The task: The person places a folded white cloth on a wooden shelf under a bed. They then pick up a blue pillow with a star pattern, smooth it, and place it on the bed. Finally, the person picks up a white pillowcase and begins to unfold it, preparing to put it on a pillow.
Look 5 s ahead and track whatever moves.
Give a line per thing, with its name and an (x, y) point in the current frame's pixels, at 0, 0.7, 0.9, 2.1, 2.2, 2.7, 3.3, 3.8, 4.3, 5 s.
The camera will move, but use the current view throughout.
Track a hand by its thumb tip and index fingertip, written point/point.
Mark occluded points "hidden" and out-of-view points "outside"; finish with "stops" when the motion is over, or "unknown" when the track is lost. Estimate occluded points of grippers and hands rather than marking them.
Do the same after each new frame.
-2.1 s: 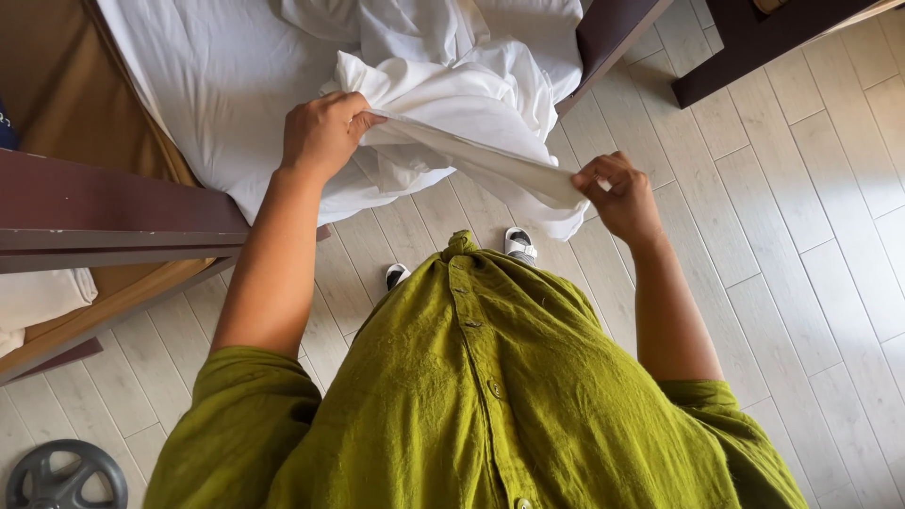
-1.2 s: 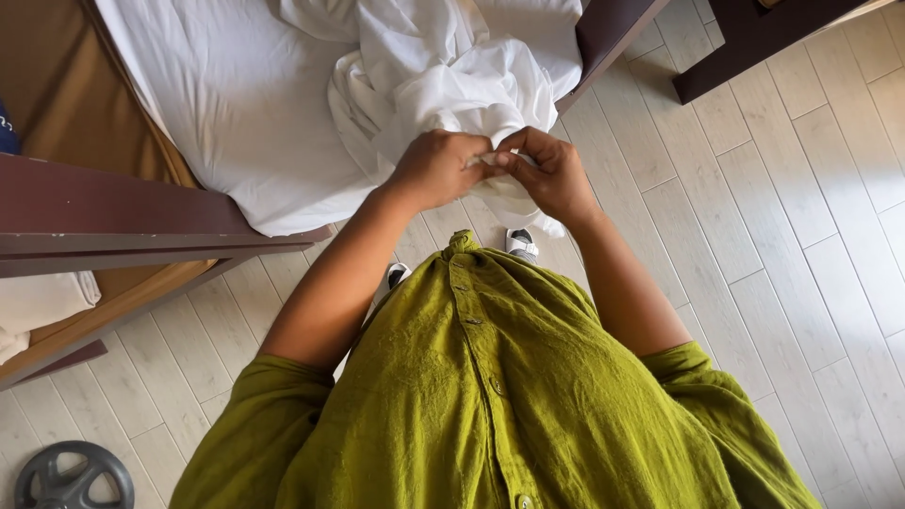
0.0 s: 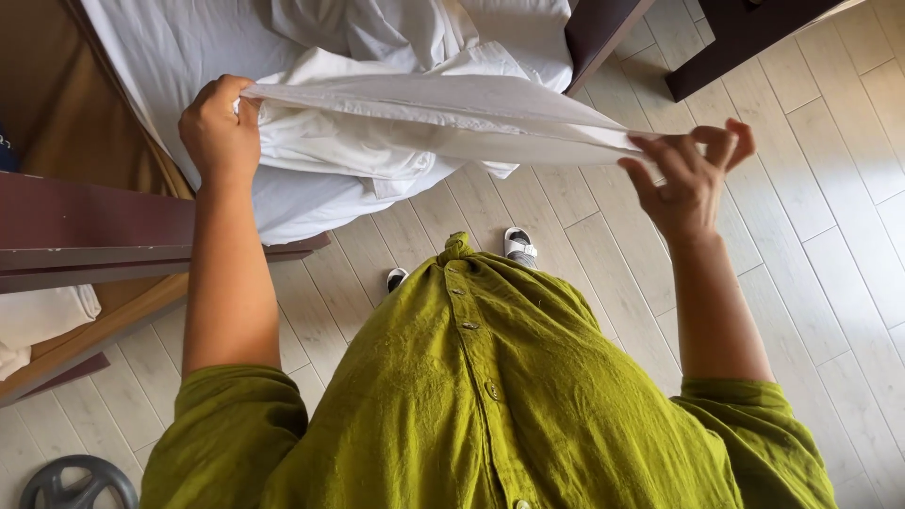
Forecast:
loose white sheet: (431, 106) (483, 90) (461, 106) (445, 108) (450, 99) (446, 74) (447, 76) (471, 104) (490, 117) (485, 107)
left hand: (247, 94)/(246, 83) (229, 116)/(231, 102) (166, 104)/(180, 104) (381, 72)/(396, 66) (431, 91)/(447, 81) (490, 150)/(488, 133) (506, 163)/(495, 150) (453, 187)/(452, 177) (443, 188)/(455, 179) (553, 197)/(541, 177)
right hand: (618, 155)/(630, 140) outside outside/(901, 173) (504, 187)/(503, 173) (501, 155)/(503, 135) (506, 161)/(510, 160) (525, 162)/(528, 152) (652, 153)/(649, 143) (677, 186)/(670, 178) (648, 204)/(638, 189)

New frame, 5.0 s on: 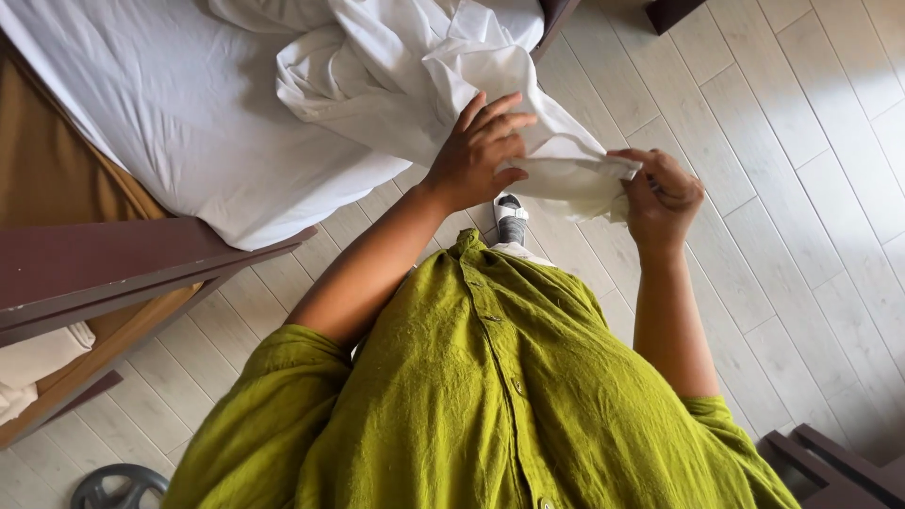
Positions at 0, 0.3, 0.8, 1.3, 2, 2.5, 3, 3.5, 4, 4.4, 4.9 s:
loose white sheet: (445, 85) (463, 96) (468, 94) (474, 100) (478, 86) (488, 82) (415, 58) (429, 75) (465, 101) (475, 116) (461, 91)
left hand: (530, 175)/(515, 155) (483, 206)/(479, 200) (494, 194)/(493, 192) (479, 221)/(479, 225) (472, 134)/(477, 111) (425, 137)/(418, 121) (505, 174)/(495, 159) (481, 179)/(492, 177) (452, 133)/(453, 126) (410, 73)/(405, 71) (500, 153)/(493, 111)
right hand: (632, 171)/(620, 157) (652, 170)/(646, 151) (649, 177)/(645, 163) (679, 162)/(678, 155) (666, 185)/(665, 176) (739, 131)/(734, 129) (507, 182)/(521, 120) (534, 223)/(543, 222) (641, 210)/(638, 215) (675, 172)/(676, 196) (632, 182)/(634, 203)

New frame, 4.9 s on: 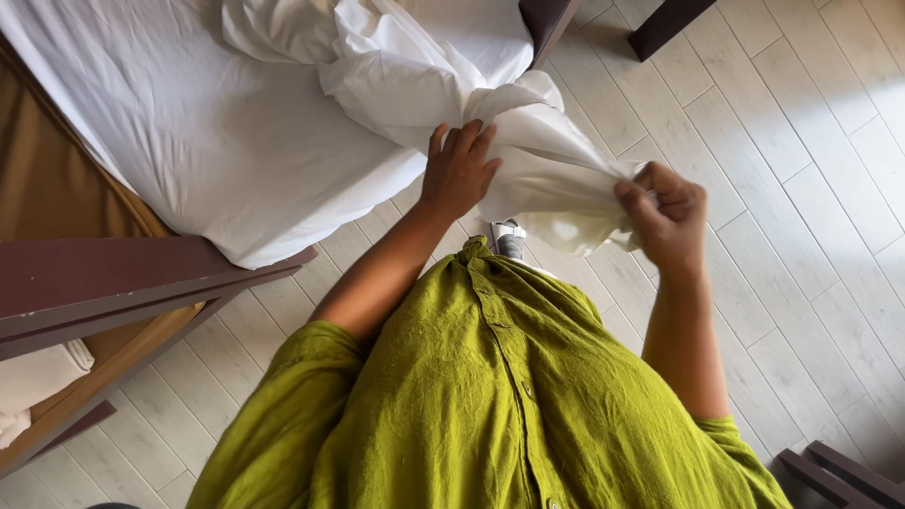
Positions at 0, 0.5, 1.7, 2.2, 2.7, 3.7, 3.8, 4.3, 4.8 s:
loose white sheet: (460, 106) (479, 107) (434, 100) (466, 131) (315, 19) (312, 79) (309, 74) (308, 87) (312, 60)
left hand: (498, 165)/(490, 126) (471, 137)/(470, 130) (532, 216)/(524, 188) (452, 156)/(446, 143) outside (387, 123)/(363, 98) (379, 109)/(355, 89) (300, 150)/(298, 144) (174, 212)/(163, 193)
right hand: (624, 183)/(626, 203) (636, 206)/(640, 223) (537, 207)/(542, 185) (642, 155)/(640, 149) outside (462, 61)/(446, 57) (464, 62)/(445, 61) (466, 11)/(466, 14) outside

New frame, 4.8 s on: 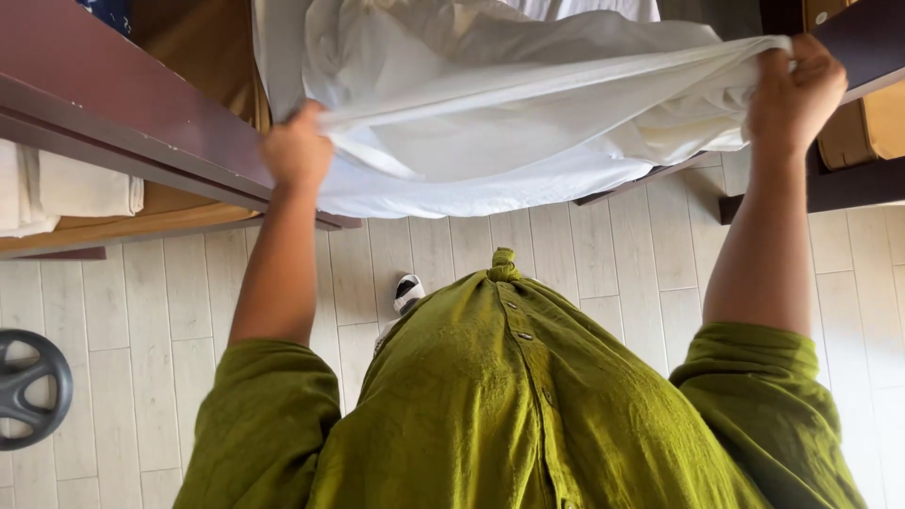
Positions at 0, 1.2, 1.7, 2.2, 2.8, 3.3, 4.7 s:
loose white sheet: (509, 85) (447, 92) (448, 86) (460, 107) (480, 122) (485, 120) (521, 126)
left hand: (318, 132)/(322, 113) (525, 115)/(518, 97) (464, 132)/(465, 122) (429, 131)/(426, 114) (418, 161)/(407, 134) (458, 177)/(457, 166) (461, 135)/(470, 128)
right hand: (782, 45)/(761, 73) (543, 109)/(565, 101) (524, 147)/(543, 153) (566, 143)/(585, 147) (681, 144)/(685, 173) (690, 85)/(680, 133) (751, 127)/(728, 161)

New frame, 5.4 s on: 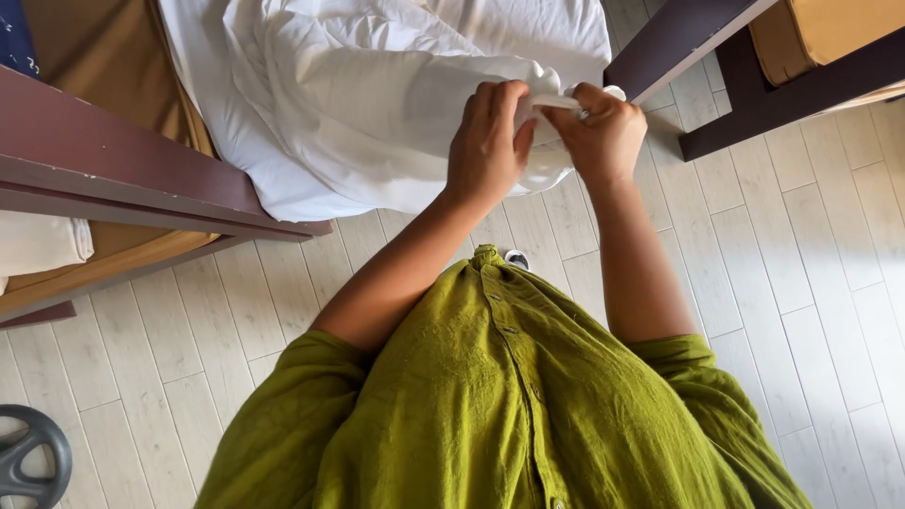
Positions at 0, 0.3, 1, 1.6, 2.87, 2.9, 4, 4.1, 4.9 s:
loose white sheet: (410, 96) (407, 97) (404, 106) (460, 103) (434, 87) (436, 88) (456, 97) (459, 95) (472, 107)
left hand: (534, 125)/(523, 94) (522, 124)/(527, 97) (450, 134)/(452, 126) (304, 151)/(305, 133) (448, 156)/(460, 145) (458, 162)/(470, 152) (502, 129)/(505, 126) (502, 118)/(496, 117) (458, 145)/(476, 137)
right hand: (548, 106)/(569, 108) (532, 120)/(561, 128) (526, 123)/(545, 129) (700, 87)/(711, 130) (505, 166)/(521, 100) (493, 169)/(508, 101) (538, 177)/(533, 166) (546, 171)/(543, 158) (584, 159)/(566, 144)

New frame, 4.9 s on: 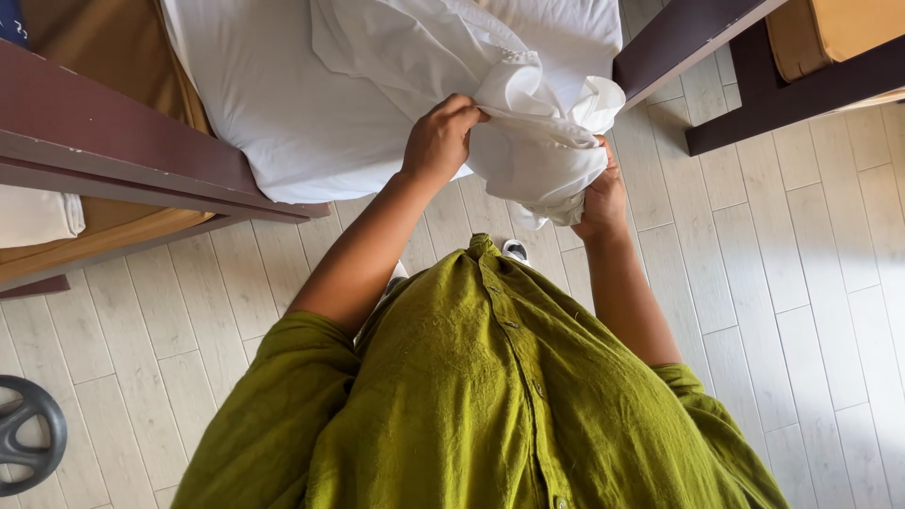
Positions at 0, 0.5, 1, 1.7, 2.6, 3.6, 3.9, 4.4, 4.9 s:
loose white sheet: (481, 85) (482, 84) (482, 78) (490, 88) (475, 67) (441, 108) (465, 106) (465, 132) (569, 155)
left hand: (465, 125)/(484, 117) (470, 128)/(485, 125) (521, 165)/(530, 134) (495, 151)/(475, 147) (105, 27)/(115, 11) (162, 140)/(141, 122) (249, 153)/(258, 137) (313, 185)/(299, 182) (483, 114)/(473, 119)
right hand: (595, 145)/(577, 129) (602, 148)/(582, 132) (609, 153)/(581, 126) (619, 148)/(607, 136) (822, 151)/(815, 142) (699, 175)/(679, 191) (645, 178)/(644, 190) (657, 186)/(648, 206) (855, 315)/(797, 305)

